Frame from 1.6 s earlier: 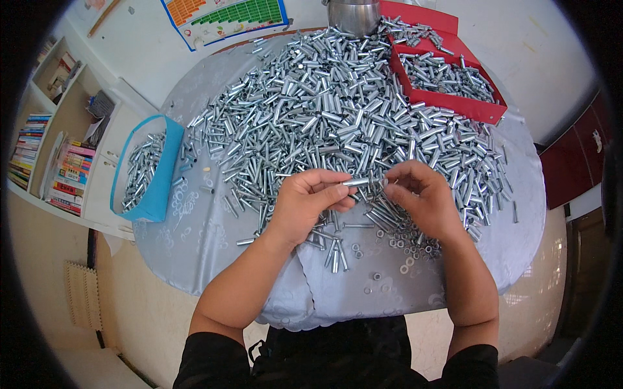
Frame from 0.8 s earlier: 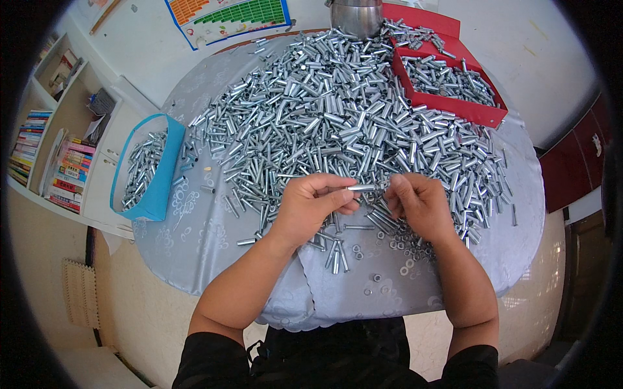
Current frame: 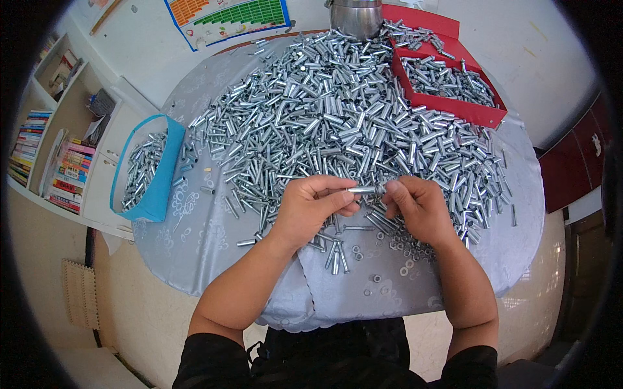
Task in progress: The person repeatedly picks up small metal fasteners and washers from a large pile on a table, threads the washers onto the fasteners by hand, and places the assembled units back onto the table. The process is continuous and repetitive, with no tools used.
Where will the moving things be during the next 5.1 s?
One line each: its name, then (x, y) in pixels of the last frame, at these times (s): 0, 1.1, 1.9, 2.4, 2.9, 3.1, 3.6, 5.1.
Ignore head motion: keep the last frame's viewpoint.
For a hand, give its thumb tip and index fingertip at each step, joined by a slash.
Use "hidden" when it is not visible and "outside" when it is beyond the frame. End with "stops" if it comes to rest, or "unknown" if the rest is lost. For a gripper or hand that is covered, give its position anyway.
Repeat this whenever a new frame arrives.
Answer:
silver anchor bolt: (358, 228) (358, 228) (358, 228) (359, 222) (343, 180) (342, 179) (349, 180) (357, 189)
silver metal sleeve: hidden hidden hidden hidden hidden hidden (421, 203) (369, 189)
left hand: (348, 194)/(354, 184) (351, 200)/(356, 187) (347, 209)/(348, 198) (345, 223)/(345, 217) (334, 187)/(332, 184) (334, 185)/(331, 182) (338, 190)/(336, 184) (344, 192)/(347, 185)
right hand: (384, 192)/(385, 196) (383, 196)/(381, 189) (451, 148)/(436, 147) (430, 156)/(427, 157) (416, 172)/(418, 168) (421, 183)/(423, 179) (426, 216)/(425, 197) (384, 198)/(381, 187)

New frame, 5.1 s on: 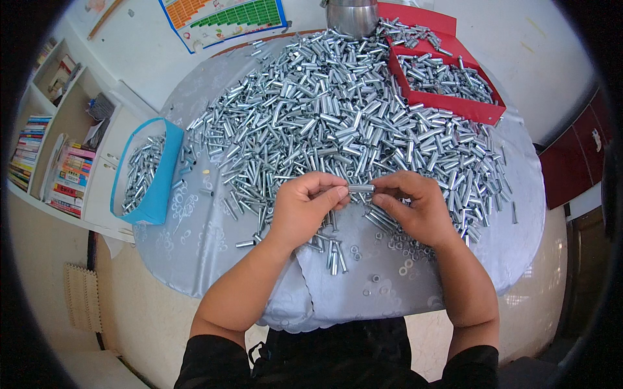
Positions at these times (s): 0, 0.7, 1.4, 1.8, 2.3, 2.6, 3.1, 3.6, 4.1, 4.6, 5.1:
silver anchor bolt: (354, 189) (352, 190) (349, 181) (355, 185) (349, 191) (338, 175) (344, 185) (345, 189) (322, 167) (328, 172) (330, 175)
small metal washer: hidden hidden hidden hidden (399, 261) (363, 164) (362, 183) (360, 188) hidden hidden hidden
left hand: (342, 192)/(344, 185) (344, 194)/(350, 182) (339, 185)/(344, 172) (344, 187)/(349, 176) (339, 192)/(345, 181) (329, 181)/(335, 170) (334, 191)/(339, 178) (333, 193)/(340, 181) (311, 174)/(316, 162) (319, 179)/(324, 166) (321, 182)/(326, 168)
right hand: (381, 197)/(379, 186) (382, 205)/(385, 203) (402, 257)/(397, 252) (407, 277)/(402, 268) (406, 261)/(407, 253) (374, 166)/(375, 164) (370, 185)/(370, 181) (361, 193)/(361, 181) (351, 208)/(343, 202) (369, 215)/(361, 211) (361, 219)/(359, 213)

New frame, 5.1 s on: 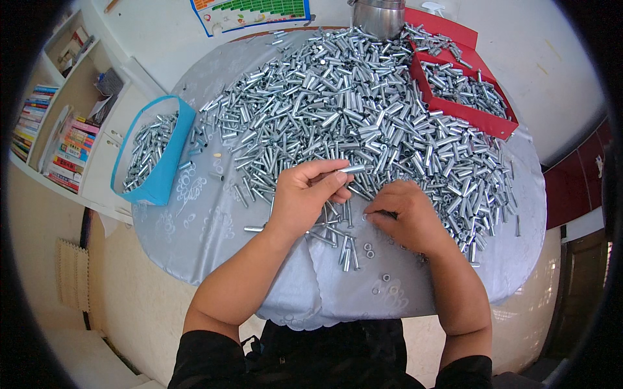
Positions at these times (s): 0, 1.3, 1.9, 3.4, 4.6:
silver anchor bolt: (351, 169) (365, 187) (354, 174) (365, 185) (365, 188)
small hex nut: hidden (369, 248) (372, 241) (385, 185) (389, 187)
left hand: (342, 176)/(347, 163) (352, 190)/(360, 179) (341, 178)/(348, 167) (352, 190)/(358, 179) (352, 192)/(359, 183)
right hand: (376, 218)/(375, 211) (388, 195)/(389, 190) (379, 244)/(377, 239) (391, 184)/(388, 179) (392, 181)/(389, 192)

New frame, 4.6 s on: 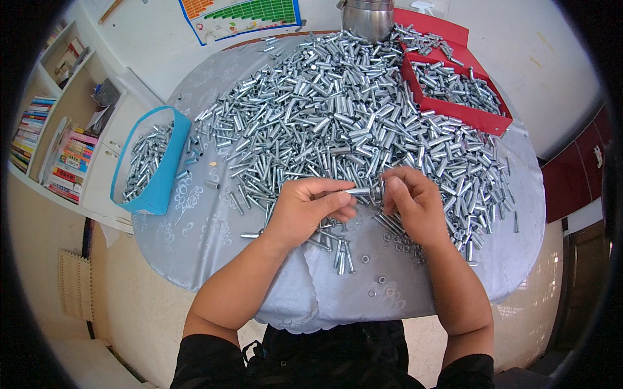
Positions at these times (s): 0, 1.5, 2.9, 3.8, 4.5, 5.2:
right hand: (384, 184)/(382, 195) (379, 191)/(380, 187) (380, 190)/(374, 183) (379, 195)/(379, 197) stops

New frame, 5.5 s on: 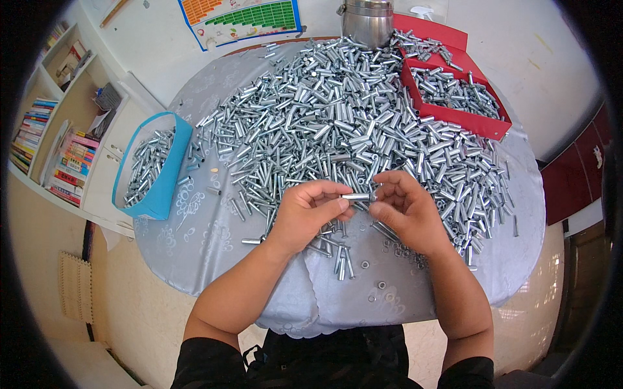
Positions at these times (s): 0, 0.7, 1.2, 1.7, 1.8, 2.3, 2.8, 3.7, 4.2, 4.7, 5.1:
silver anchor bolt: (355, 196) (355, 196) (356, 198) (370, 229) (412, 144) hidden hidden hidden hidden hidden hidden
silver anchor bolt: hidden hidden hidden hidden hidden hidden hidden (348, 209) (346, 192) (319, 163) (328, 172)
left hand: (344, 202)/(350, 191) (344, 202)/(349, 190) (345, 204)/(350, 193) (325, 187)/(326, 167) (317, 180)/(318, 163) (333, 200)/(331, 193) (331, 215)/(332, 207) (331, 213)/(337, 206) (333, 199)/(333, 191) (305, 171)/(310, 160) (314, 180)/(321, 168)
right hand: (377, 201)/(376, 194) (371, 210)/(372, 201) (376, 200)/(374, 192) (384, 218)/(384, 223) (427, 165)/(413, 161) (433, 157)/(420, 162) stops

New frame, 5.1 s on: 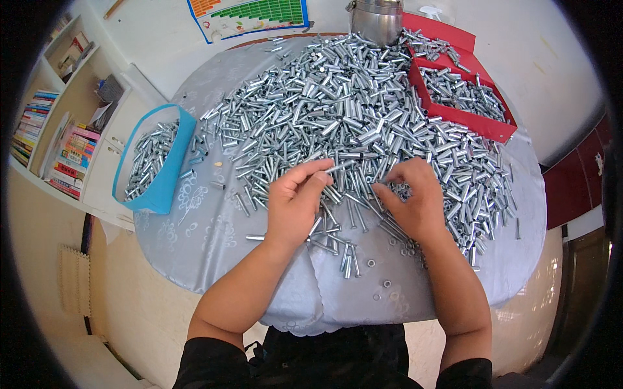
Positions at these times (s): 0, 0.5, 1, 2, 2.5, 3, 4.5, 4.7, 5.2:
silver anchor bolt: (337, 168) (356, 182) (360, 185) (365, 197) (368, 209) (362, 199) (361, 189) stops
silver metal sleeve: (385, 182) (391, 183) (388, 185) (371, 197) (370, 209) (362, 199) (361, 189) stops
small metal washer: hidden hidden hidden hidden hidden hidden (384, 205) (384, 184) (384, 190)
left hand: (323, 176)/(330, 164) (344, 189)/(347, 180) (345, 191)/(348, 182) (354, 200)/(358, 189) (354, 210)/(360, 200) (348, 198)/(355, 190) (347, 192)/(353, 183) (346, 191)/(352, 180) (348, 195)/(354, 186)
right hand: (384, 186)/(395, 178) (395, 193)/(394, 179) (396, 194)/(393, 181) (385, 205)/(388, 197) (391, 231)/(393, 226) (400, 289)/(398, 279) (387, 215)/(387, 204) (390, 181)/(389, 178) (393, 192)/(393, 186)

